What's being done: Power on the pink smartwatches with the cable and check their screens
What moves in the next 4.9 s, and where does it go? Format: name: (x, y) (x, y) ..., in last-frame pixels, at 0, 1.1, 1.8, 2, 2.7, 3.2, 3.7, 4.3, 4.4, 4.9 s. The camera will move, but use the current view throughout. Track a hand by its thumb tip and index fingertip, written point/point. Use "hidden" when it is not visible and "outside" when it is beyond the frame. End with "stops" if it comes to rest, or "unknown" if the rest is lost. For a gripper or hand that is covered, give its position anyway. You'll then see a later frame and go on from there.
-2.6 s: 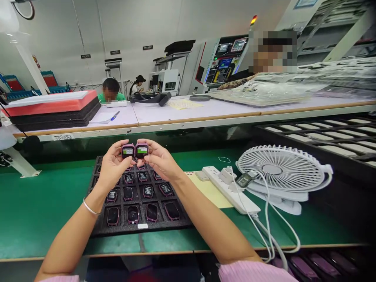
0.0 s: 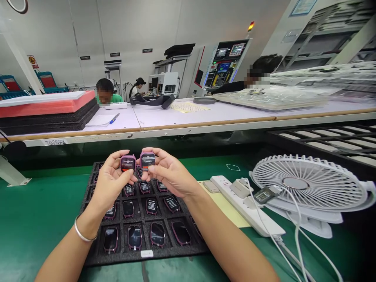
left hand: (136, 169)/(128, 151) (134, 166)/(133, 158) (137, 169)/(131, 154) (138, 172)/(131, 153) (141, 170)/(133, 155) (141, 172)/(134, 154) (139, 172)/(134, 155) (137, 165)/(134, 158) (138, 165)/(134, 158) (140, 171)/(133, 152)
right hand: (147, 169)/(142, 151) (147, 162)/(143, 157) (146, 168)/(143, 153) (145, 170)/(143, 152) (145, 169)/(144, 154) (149, 162)/(147, 153) (149, 165)/(148, 153) (149, 161)/(147, 156) (148, 161)/(147, 156) (145, 170)/(148, 152)

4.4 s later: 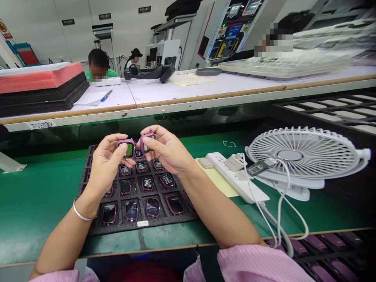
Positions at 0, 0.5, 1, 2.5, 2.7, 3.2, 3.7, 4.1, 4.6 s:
pink smartwatch: (126, 148) (127, 143) (128, 144) (127, 142) (126, 142) (105, 170) (85, 210) (88, 215) hidden
pink smartwatch: (147, 142) (146, 139) (147, 139) (147, 139) (147, 141) (149, 168) (144, 171) (177, 170) (183, 181)
left hand: (131, 143)/(127, 137) (134, 150)/(126, 131) (130, 149)/(127, 134) (125, 147)/(125, 130) (122, 142)/(124, 132) (113, 170)/(106, 161) (86, 218)/(86, 196) (85, 224)/(88, 202) (112, 211)/(110, 206)
right hand: (142, 139)/(141, 134) (139, 149)/(142, 130) (141, 143)/(142, 131) (142, 139)/(141, 130) (146, 131)/(142, 132) (149, 157)/(143, 160) (148, 169)/(141, 161) (172, 180)/(169, 163) (169, 191)/(163, 181)

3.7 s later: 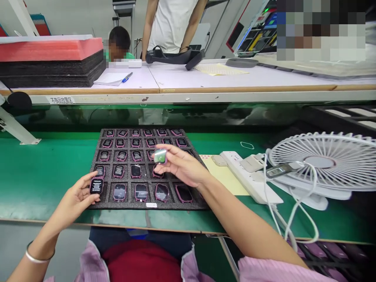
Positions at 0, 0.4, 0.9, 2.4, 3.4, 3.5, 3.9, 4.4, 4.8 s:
pink smartwatch: (160, 156) (191, 160) (197, 171) hidden (208, 168) stops
pink smartwatch: (120, 192) (120, 192) (123, 191) (142, 146) (143, 150) stops
pink smartwatch: (141, 192) (141, 192) (141, 192) (161, 150) (165, 153) stops
left hand: (99, 192)/(98, 173) (96, 197)/(100, 179) (122, 190)/(119, 186) (151, 150)/(145, 136) (151, 155)/(147, 139) stops
right hand: (167, 153)/(158, 146) (186, 168)/(183, 153) (182, 178)/(175, 169) (166, 153)/(156, 140) (172, 155)/(157, 141) stops

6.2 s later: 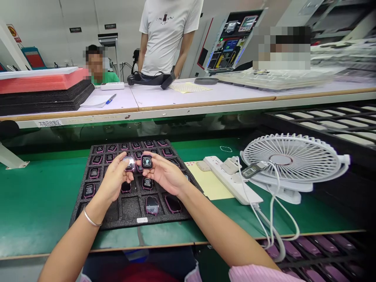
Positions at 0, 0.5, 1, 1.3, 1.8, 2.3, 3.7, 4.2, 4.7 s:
pink smartwatch: (129, 163) (133, 164) (134, 165) (134, 165) (134, 165) (136, 166) (135, 164) (124, 181) (81, 250)
pink smartwatch: (147, 161) (149, 162) (150, 164) (150, 164) (150, 165) (152, 165) (150, 163) (170, 232) (153, 156)
left hand: (132, 158)/(128, 152) (135, 164)/(132, 154) (135, 168)/(133, 157) (136, 169)/(133, 157) (135, 170)/(133, 157) (135, 164)/(135, 158) (139, 170)/(136, 155) unknown
right hand: (148, 158)/(143, 153) (149, 165)/(146, 154) (147, 167)/(145, 156) (148, 169)/(145, 156) (148, 172)/(145, 156) (149, 163)/(147, 157) (148, 169)/(146, 155) (174, 273)/(158, 204) unknown

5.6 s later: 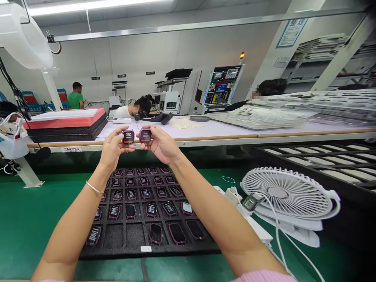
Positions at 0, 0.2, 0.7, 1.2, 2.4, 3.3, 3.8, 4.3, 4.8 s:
pink smartwatch: (128, 137) (127, 129) (130, 128) (130, 129) (133, 172) (136, 173) (137, 170) (137, 164) (137, 165)
pink smartwatch: (145, 136) (144, 127) (147, 125) (147, 126) (148, 171) (150, 170) (149, 168) (154, 163) (152, 165)
left hand: (125, 134)/(128, 128) (124, 127)/(127, 119) (126, 125)/(129, 117) (125, 126)/(129, 118) (140, 179)/(134, 161) (134, 177)/(136, 162) (135, 174)/(136, 160) (141, 171)/(136, 156) (142, 171)/(136, 156)
right hand: (148, 126)/(143, 128) (147, 121)/(143, 118) (152, 119)/(144, 115) (152, 120)/(144, 117) (147, 178)/(143, 162) (145, 176)/(145, 163) (146, 175)/(145, 161) (153, 169)/(151, 157) (151, 171)/(149, 157)

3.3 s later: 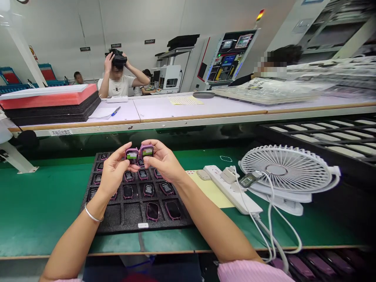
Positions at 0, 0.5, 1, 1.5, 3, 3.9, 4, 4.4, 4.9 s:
pink smartwatch: (132, 156) (133, 152) (133, 146) (132, 147) (123, 99) (127, 157) (127, 156) (129, 153) (132, 151)
pink smartwatch: (147, 152) (146, 149) (152, 144) (149, 146) (147, 97) (142, 156) (142, 155) (143, 152) (146, 150)
left hand: (130, 160)/(131, 144) (131, 156)/(132, 141) (137, 154)/(132, 138) (139, 153)/(132, 138) (133, 109)/(121, 81) (130, 163)/(128, 146) (129, 162)/(128, 145) (132, 157)/(130, 142) (137, 154)/(134, 141)
right hand: (142, 159)/(142, 145) (143, 157)/(141, 142) (150, 151)/(148, 138) (148, 153)/(146, 138) (146, 110)/(142, 84) (141, 161)/(138, 148) (140, 160)/(137, 147) (142, 156)/(139, 144) (146, 154)/(142, 143)

